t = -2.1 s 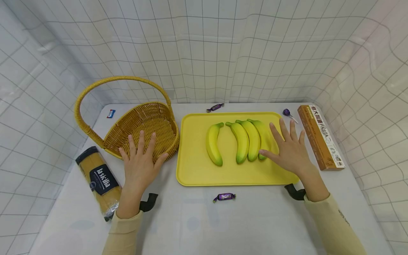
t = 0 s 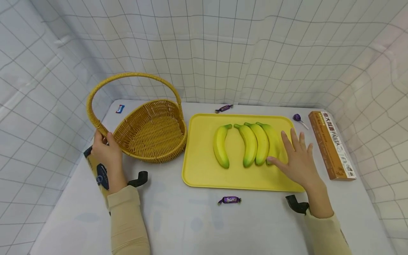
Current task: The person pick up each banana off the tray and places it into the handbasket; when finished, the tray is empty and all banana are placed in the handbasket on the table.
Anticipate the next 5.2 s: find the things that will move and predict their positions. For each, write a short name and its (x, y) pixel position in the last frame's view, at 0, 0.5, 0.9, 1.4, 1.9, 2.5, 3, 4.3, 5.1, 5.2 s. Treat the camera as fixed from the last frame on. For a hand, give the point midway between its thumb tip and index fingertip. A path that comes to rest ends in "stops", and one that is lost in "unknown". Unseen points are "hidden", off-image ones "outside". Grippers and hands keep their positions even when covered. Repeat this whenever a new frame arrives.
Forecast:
yellow banana with green tips: (273, 140) (273, 140) (273, 140) (273, 140) (273, 140) (273, 140) (273, 140) (252, 124) (172, 118) (165, 118)

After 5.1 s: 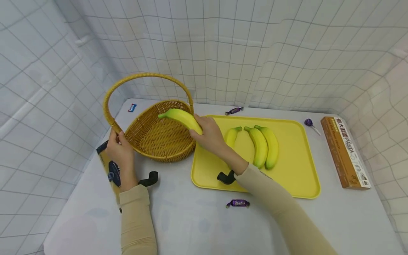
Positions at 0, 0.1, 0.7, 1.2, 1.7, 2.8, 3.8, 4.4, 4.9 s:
yellow banana with green tips: (184, 119) (177, 118) (164, 118) (164, 119) (165, 124) (170, 125) stops
right hand: (186, 122) (179, 121) (165, 121) (165, 120) (167, 126) (165, 118) (210, 132) (262, 135) (273, 138)

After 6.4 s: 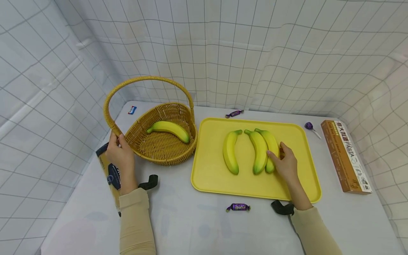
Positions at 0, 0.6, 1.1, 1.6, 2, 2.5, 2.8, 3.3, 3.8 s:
yellow banana with green tips: (273, 147) (273, 147) (273, 146) (277, 146) (276, 141) (251, 133) (226, 129) (179, 126) (162, 125)
right hand: (269, 147) (269, 147) (269, 148) (273, 147) (272, 143) (249, 136) (224, 132) (179, 128) (160, 126)

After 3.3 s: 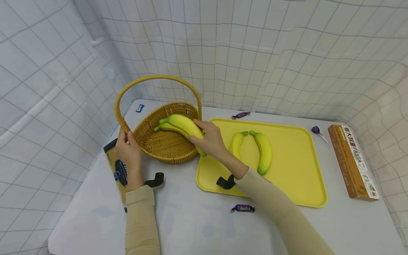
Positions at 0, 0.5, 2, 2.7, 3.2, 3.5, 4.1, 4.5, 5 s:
yellow banana with green tips: (187, 125) (170, 124) (172, 132) (171, 131) (175, 133) stops
right hand: (186, 127) (167, 125) (170, 131) (170, 127) (173, 130) (200, 135) (257, 139) (267, 140) (266, 143)

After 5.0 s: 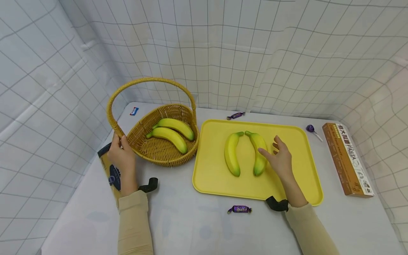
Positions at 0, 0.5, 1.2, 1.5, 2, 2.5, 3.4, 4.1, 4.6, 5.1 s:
yellow banana with green tips: (260, 149) (260, 149) (260, 150) (261, 149) (262, 149) (262, 149) (250, 138) (187, 129) (160, 127) (158, 138)
right hand: (261, 143) (257, 146) (255, 148) (255, 148) (257, 149) (258, 149) (245, 138) (184, 129) (157, 128) (154, 137)

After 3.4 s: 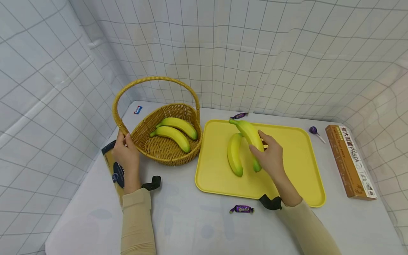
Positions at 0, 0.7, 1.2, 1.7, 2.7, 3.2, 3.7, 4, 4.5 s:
yellow banana with green tips: (254, 138) (192, 128) (165, 126) (162, 137) (164, 137) (164, 139) (167, 140) stops
right hand: (248, 138) (188, 128) (161, 127) (158, 136) (162, 137) (161, 141) (158, 135) (161, 135) (189, 137)

